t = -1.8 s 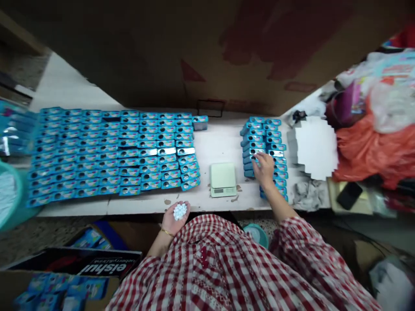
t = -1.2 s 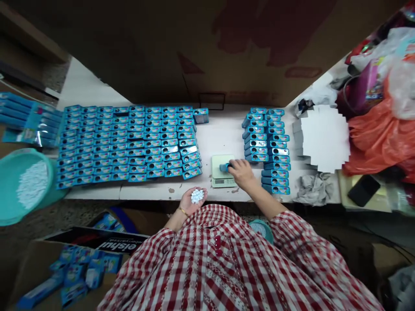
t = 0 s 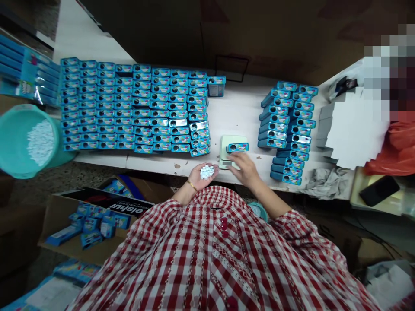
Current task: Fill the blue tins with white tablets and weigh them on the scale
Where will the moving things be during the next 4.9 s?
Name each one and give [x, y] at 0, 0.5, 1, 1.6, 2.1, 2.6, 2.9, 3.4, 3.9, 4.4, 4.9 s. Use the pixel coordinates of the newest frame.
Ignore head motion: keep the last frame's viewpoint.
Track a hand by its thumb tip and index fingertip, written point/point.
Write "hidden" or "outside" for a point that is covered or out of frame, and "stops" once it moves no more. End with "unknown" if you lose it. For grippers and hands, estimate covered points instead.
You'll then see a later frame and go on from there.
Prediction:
blue tin: [238, 148] [238, 148] [238, 148] [238, 148] [238, 148] [238, 148] [238, 148] [238, 148] [237, 148] [214, 96] [216, 90]
handful of white tablets: [207, 172] [216, 164] [218, 157] [199, 170] [203, 170] [210, 177] [213, 177] [210, 170] [189, 172] [179, 174] [193, 169]
left hand: [206, 164]/[209, 164] [218, 156]/[222, 155] [217, 151]/[221, 149] [197, 164]/[200, 161] [202, 164]/[205, 161] [211, 171]/[215, 169] [216, 170]/[220, 168] [210, 163]/[214, 161] [188, 166]/[191, 163] [177, 169]/[179, 162] [192, 163]/[195, 158]
right hand: [229, 165]/[226, 156] [220, 166]/[216, 163] [234, 150]/[230, 147] [253, 149]/[250, 150] [239, 150]/[235, 148] [222, 185]/[218, 180] [219, 179]/[218, 177] [243, 150]/[240, 146] [241, 151]/[239, 141] [225, 103]/[220, 92] [272, 150]/[269, 146]

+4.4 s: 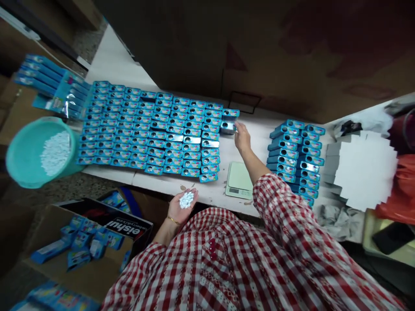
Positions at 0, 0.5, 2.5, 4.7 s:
blue tin: [280, 175] [281, 176] [244, 183] [258, 185]
handful of white tablets: [187, 200] [202, 196] hidden [240, 179]
left hand: [185, 194]/[188, 187] [201, 190]/[205, 185] [235, 175]/[240, 175] [244, 172]/[245, 171]
right hand: [238, 134]/[234, 124] [282, 184]/[278, 179] [243, 196]/[232, 190] [261, 190]/[253, 180]

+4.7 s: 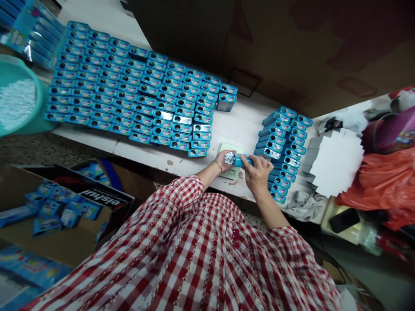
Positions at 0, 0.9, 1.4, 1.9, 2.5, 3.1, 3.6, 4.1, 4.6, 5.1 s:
blue tin: [245, 161] [235, 159] [234, 160] [234, 160] [234, 160] [229, 164] [235, 167] [236, 160] stops
handful of white tablets: [229, 158] [81, 124] hidden hidden hidden hidden hidden hidden hidden hidden
small handful of white tablets: hidden hidden hidden hidden hidden hidden [215, 166] [203, 173] [209, 185] [209, 188]
left hand: [233, 151]/[235, 150] [71, 118]/[69, 109] unknown
right hand: [248, 166]/[241, 155] [234, 166]/[242, 158] [231, 192]/[239, 185] [227, 202]/[229, 199] [245, 179]/[252, 172] [233, 169]/[231, 159] [233, 174]/[227, 166] [237, 164]/[241, 156] [216, 190]/[214, 182] [215, 191]/[212, 187]

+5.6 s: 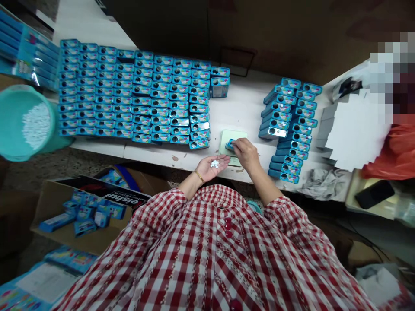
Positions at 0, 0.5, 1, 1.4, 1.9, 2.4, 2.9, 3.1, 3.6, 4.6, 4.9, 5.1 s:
blue tin: [233, 145] [233, 145] [233, 145] [233, 145] [233, 145] [230, 112] [218, 91] stops
blue tin: [277, 132] [277, 132] [277, 132] [277, 132] [277, 132] [277, 132] [274, 132] [275, 134] [235, 145] [235, 143] [235, 142] [230, 144]
small handful of white tablets: [215, 163] [212, 177] [212, 173] [211, 174] [208, 174] [192, 170] [189, 168] [197, 166] [205, 169] [200, 169] [210, 163] [213, 156]
left hand: [218, 158]/[225, 155] [215, 167]/[224, 166] [216, 166]/[223, 165] [214, 166]/[221, 165] [211, 167]/[214, 167] [194, 165]/[196, 163] [191, 163]/[194, 161] [198, 161]/[201, 159] [206, 164]/[210, 163] [201, 163]/[205, 161] [209, 156]/[215, 155] [212, 149]/[217, 148]
right hand: [236, 146]/[232, 144] [217, 179]/[210, 174] [234, 151]/[230, 151] [241, 141]/[237, 141] [249, 157]/[254, 146] [235, 119]/[234, 109] [265, 130]/[265, 124] [272, 137]/[271, 135] [234, 150]/[231, 150] [245, 149]/[246, 139] [238, 148]/[242, 135] [235, 146]/[233, 138]

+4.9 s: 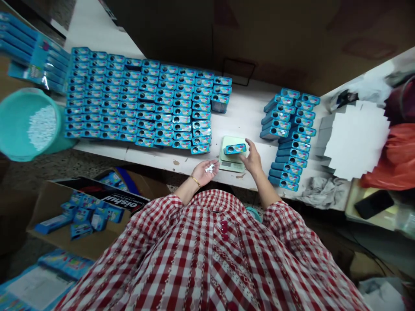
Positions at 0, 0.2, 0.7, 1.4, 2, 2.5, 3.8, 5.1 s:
small handful of white tablets: [210, 168] [214, 162] [218, 159] [225, 156] [220, 156] [205, 173] [215, 172] [215, 177]
left hand: [210, 162]/[215, 160] [213, 154]/[218, 153] [224, 148]/[231, 147] [230, 148]/[235, 146] [221, 149]/[224, 149] [205, 166]/[208, 165] [218, 162]/[224, 160] [219, 169]/[225, 167]
right hand: [239, 154]/[242, 142] [236, 153]/[234, 145] [229, 166]/[218, 161] [238, 163]/[228, 156] [247, 156]/[249, 149] [248, 162]/[257, 149] [220, 172]/[215, 165] [222, 181]/[215, 173]

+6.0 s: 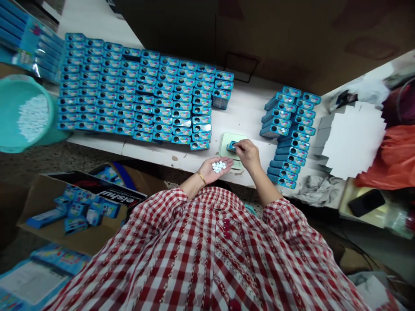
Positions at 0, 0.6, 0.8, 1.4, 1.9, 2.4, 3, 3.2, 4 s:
blue tin: [235, 147] [235, 147] [235, 147] [235, 147] [235, 147] [235, 147] [220, 109] [220, 103] [220, 103]
blue tin: [278, 130] [278, 130] [278, 130] [278, 130] [278, 130] [278, 130] [278, 130] [278, 130] [237, 147]
small handful of white tablets: [219, 167] [212, 179] [213, 180] [215, 174] [212, 177] [217, 174] [189, 173] [187, 172] [203, 174]
left hand: [220, 159]/[227, 157] [217, 171]/[223, 170] [218, 174]/[225, 171] [218, 167]/[225, 166] [216, 170]/[223, 169] [220, 167]/[225, 167] [192, 165]/[194, 164] [190, 165]/[192, 164] [206, 166]/[208, 167]
right hand: [237, 147]/[234, 147] [221, 182]/[216, 176] [218, 183]/[214, 180] [235, 149]/[232, 148] [240, 166]/[237, 165] [232, 167]/[230, 159] [227, 112]/[225, 104] [251, 119]/[248, 114] [235, 154]/[231, 154]

